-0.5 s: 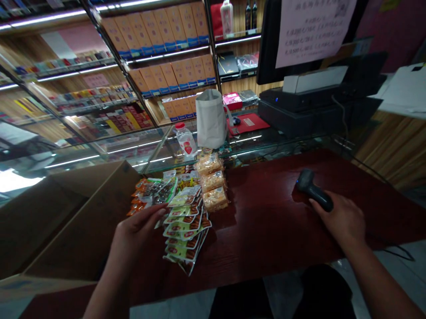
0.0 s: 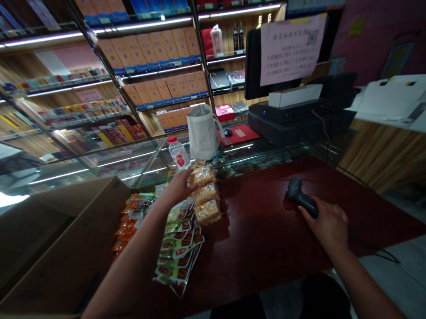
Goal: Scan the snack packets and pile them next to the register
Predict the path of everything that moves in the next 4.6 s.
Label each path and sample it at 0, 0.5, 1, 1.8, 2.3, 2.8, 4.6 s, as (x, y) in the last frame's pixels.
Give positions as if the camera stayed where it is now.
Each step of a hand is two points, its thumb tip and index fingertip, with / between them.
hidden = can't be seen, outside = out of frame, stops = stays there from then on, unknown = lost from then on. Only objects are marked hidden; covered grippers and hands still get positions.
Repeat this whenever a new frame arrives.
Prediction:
black handheld barcode scanner: (300, 197) (297, 193) (320, 194) (297, 208) (297, 206) (313, 203) (342, 196)
clear-wrapped yellow pastry packet: (201, 175) (202, 171) (275, 202) (260, 187) (262, 187) (276, 182) (316, 155)
left hand: (198, 184)/(194, 171) (210, 182)/(201, 168) (275, 208)/(266, 198) (254, 189)/(247, 183) (256, 188)/(249, 184) (272, 183)/(263, 178) (261, 179)/(261, 170)
right hand: (301, 205)/(312, 198) (300, 201)/(304, 194) (316, 206)/(318, 203) (297, 219)/(293, 210) (298, 217)/(293, 207) (313, 212)/(307, 204) (339, 209)/(340, 212)

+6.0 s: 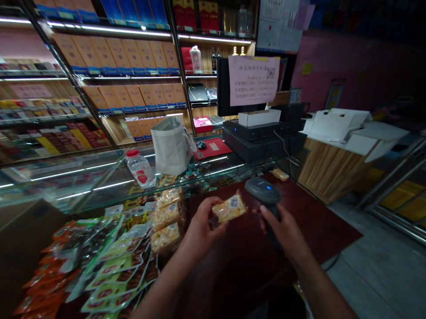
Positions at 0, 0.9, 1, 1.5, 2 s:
black handheld barcode scanner: (265, 198) (262, 206) (260, 208) (255, 210) (262, 207)
clear-wrapped yellow pastry packet: (229, 208) (218, 192) (218, 191) (224, 187) (235, 184)
left hand: (226, 223)/(223, 205) (214, 204)/(208, 197) (214, 203)/(208, 196) (216, 201)/(211, 193) (223, 197)/(219, 191)
right hand: (260, 205)/(259, 211) (258, 218)/(262, 222) (257, 220)/(259, 221) (254, 222)/(253, 214) (262, 217)/(262, 212)

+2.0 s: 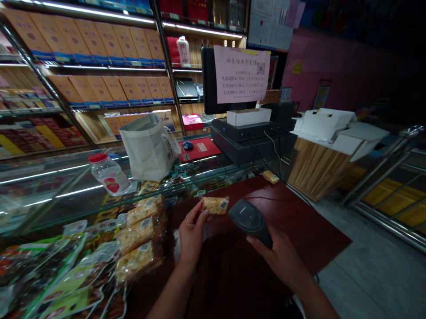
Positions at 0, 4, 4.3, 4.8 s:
black handheld barcode scanner: (251, 222) (254, 202) (248, 227) (247, 231)
clear-wrapped yellow pastry packet: (215, 206) (266, 181) stops
right hand: (250, 235)/(251, 226) (257, 217)/(252, 206) (254, 242)/(247, 225) (255, 242)/(248, 227)

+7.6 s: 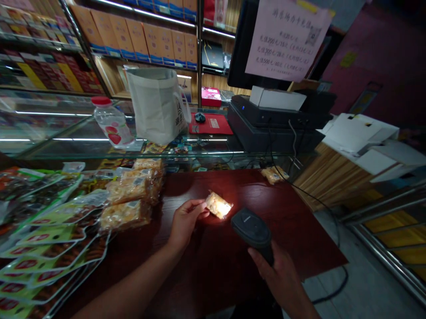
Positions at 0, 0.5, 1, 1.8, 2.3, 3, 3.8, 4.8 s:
black handheld barcode scanner: (254, 233) (299, 225) (311, 226) (286, 228) (280, 227) (253, 228) (247, 252) (244, 254)
clear-wrapped yellow pastry packet: (218, 206) (257, 178) (263, 174) (265, 178) stops
clear-wrapped yellow pastry packet: hidden hidden hidden (132, 186) (197, 208) (228, 233) (213, 214) (217, 213)
left hand: (207, 204)/(205, 203) (251, 168)/(250, 171) (263, 173)/(255, 164) (129, 199)/(126, 179) (195, 220)/(194, 201) (222, 240)/(216, 227) (208, 214)/(203, 208) (208, 214)/(207, 206)
right hand: (251, 247)/(253, 251) (293, 235)/(288, 243) (307, 235)/(301, 248) (282, 244)/(282, 251) (275, 241)/(271, 253) (237, 238)/(243, 240) (246, 272)/(245, 275) (242, 276)/(243, 283)

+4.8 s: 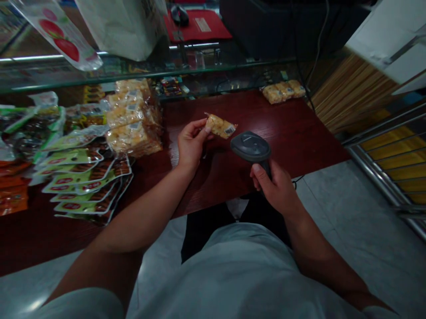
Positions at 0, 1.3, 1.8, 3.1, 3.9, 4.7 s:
black handheld barcode scanner: (253, 152) (284, 149) (282, 150) (266, 132) (263, 148) (315, 127)
clear-wrapped yellow pastry packet: (220, 126) (257, 97) stops
clear-wrapped yellow pastry packet: (128, 137) (128, 137) (122, 139) (218, 144) (208, 125) (243, 105)
left hand: (211, 128)/(209, 123) (252, 98)/(246, 87) (123, 144)/(107, 118) (212, 143)/(203, 138) (205, 125)/(194, 116) (242, 96)/(239, 98)
right hand: (253, 165)/(253, 173) (290, 139)/(271, 148) (286, 142)/(269, 153) (257, 145)/(255, 146) (269, 159)/(257, 151) (316, 133)/(301, 146)

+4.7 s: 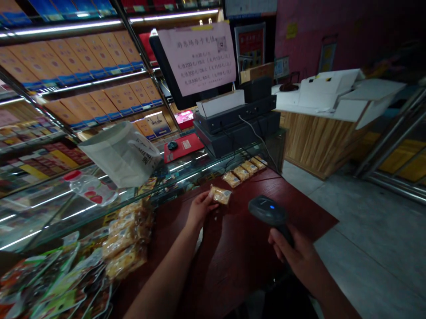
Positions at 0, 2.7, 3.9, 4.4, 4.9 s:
black handheld barcode scanner: (272, 218) (221, 202) (220, 215) (217, 213) (217, 209)
clear-wrapped yellow pastry packet: hidden (181, 226) (186, 214) (185, 212) (219, 175)
left hand: (215, 193)/(214, 193) (186, 234)/(175, 229) (180, 221)/(175, 216) (181, 220)/(174, 214) (214, 174)/(213, 171)
right hand: (270, 229)/(270, 239) (222, 210)/(220, 213) (224, 223)/(226, 226) (220, 223)/(224, 226) (222, 228)/(221, 220)

